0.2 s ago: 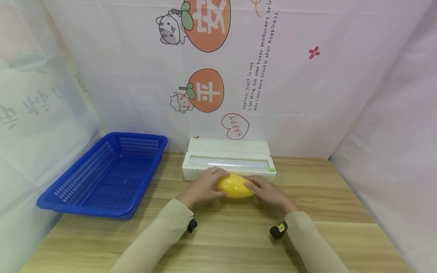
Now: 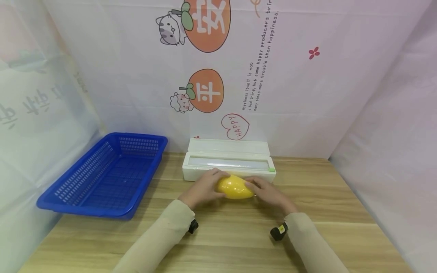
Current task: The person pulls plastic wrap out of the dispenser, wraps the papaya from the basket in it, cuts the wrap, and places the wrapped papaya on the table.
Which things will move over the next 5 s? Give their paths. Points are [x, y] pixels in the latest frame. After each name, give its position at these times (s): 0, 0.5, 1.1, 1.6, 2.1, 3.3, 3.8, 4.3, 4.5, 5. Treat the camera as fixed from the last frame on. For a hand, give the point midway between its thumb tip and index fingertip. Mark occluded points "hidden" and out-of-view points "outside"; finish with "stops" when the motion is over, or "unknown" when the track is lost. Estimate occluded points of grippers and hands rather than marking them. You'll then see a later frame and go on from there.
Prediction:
yellow papaya in plastic wrap: [236, 187] [233, 186] [235, 186] [235, 187] [237, 188] [238, 187] [227, 185] stops
left hand: [233, 186] [232, 186] [232, 186] [232, 186] [232, 186] [233, 185] [250, 175] [275, 169] stops
right hand: [249, 183] [247, 185] [249, 187] [252, 185] [270, 166] stops

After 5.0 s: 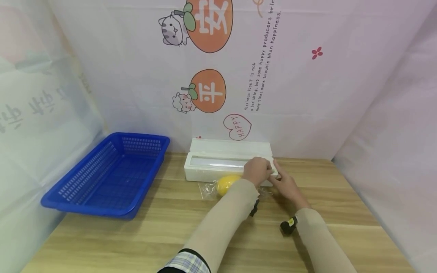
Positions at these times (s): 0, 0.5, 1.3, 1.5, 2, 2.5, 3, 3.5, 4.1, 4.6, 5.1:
green slide cutter tab: hidden hidden hidden hidden hidden hidden [253, 170] [246, 170] [239, 169] [234, 169] [231, 169]
left hand: [276, 172] [275, 171] [270, 171] [268, 171] [265, 170] [262, 170] [258, 170] [250, 170] [242, 169] [239, 169] [235, 169]

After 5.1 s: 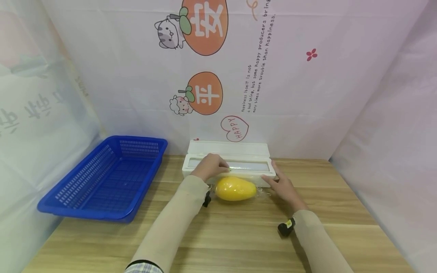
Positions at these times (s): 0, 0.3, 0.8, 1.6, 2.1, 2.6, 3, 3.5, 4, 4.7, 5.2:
green slide cutter tab: [229, 170] [227, 170] [218, 169] [207, 169] [206, 168] [205, 168] [203, 168] [202, 168] [197, 168] [195, 168] [193, 168]
left hand: [233, 170] [231, 170] [222, 169] [211, 169] [211, 169] [209, 169] [207, 169] [206, 168] [201, 168] [198, 168] [196, 168]

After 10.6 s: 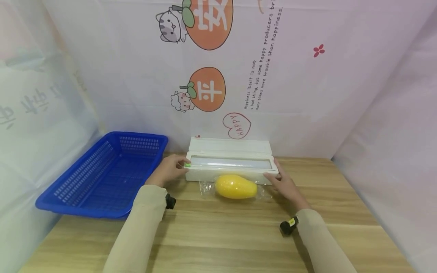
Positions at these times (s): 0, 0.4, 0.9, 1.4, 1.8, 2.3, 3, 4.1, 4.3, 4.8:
yellow papaya in plastic wrap: [236, 187] [236, 187] [236, 187] [236, 187] [236, 187] [237, 191] [237, 201] [236, 209] [236, 205] [236, 201]
left hand: [194, 167] [192, 164] [198, 163] [225, 179] [230, 185] [231, 192] [231, 202] [229, 203] [228, 200] [228, 194]
right hand: [275, 165] [275, 165] [282, 167] [261, 177] [249, 187] [249, 193] [249, 203] [251, 206] [251, 200] [253, 194]

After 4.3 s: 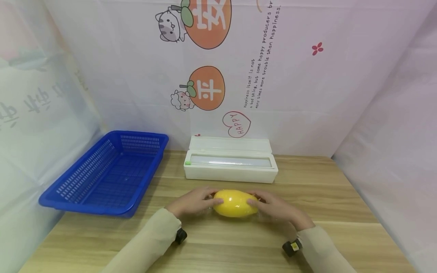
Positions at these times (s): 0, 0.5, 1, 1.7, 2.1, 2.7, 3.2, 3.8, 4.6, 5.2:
left hand: [227, 197] [227, 192] [236, 195] [234, 192] [235, 195] [234, 194] [233, 199] [233, 197] [234, 219] [238, 215]
right hand: [250, 198] [252, 192] [253, 192] [241, 189] [239, 193] [240, 194] [241, 193] [242, 198] stops

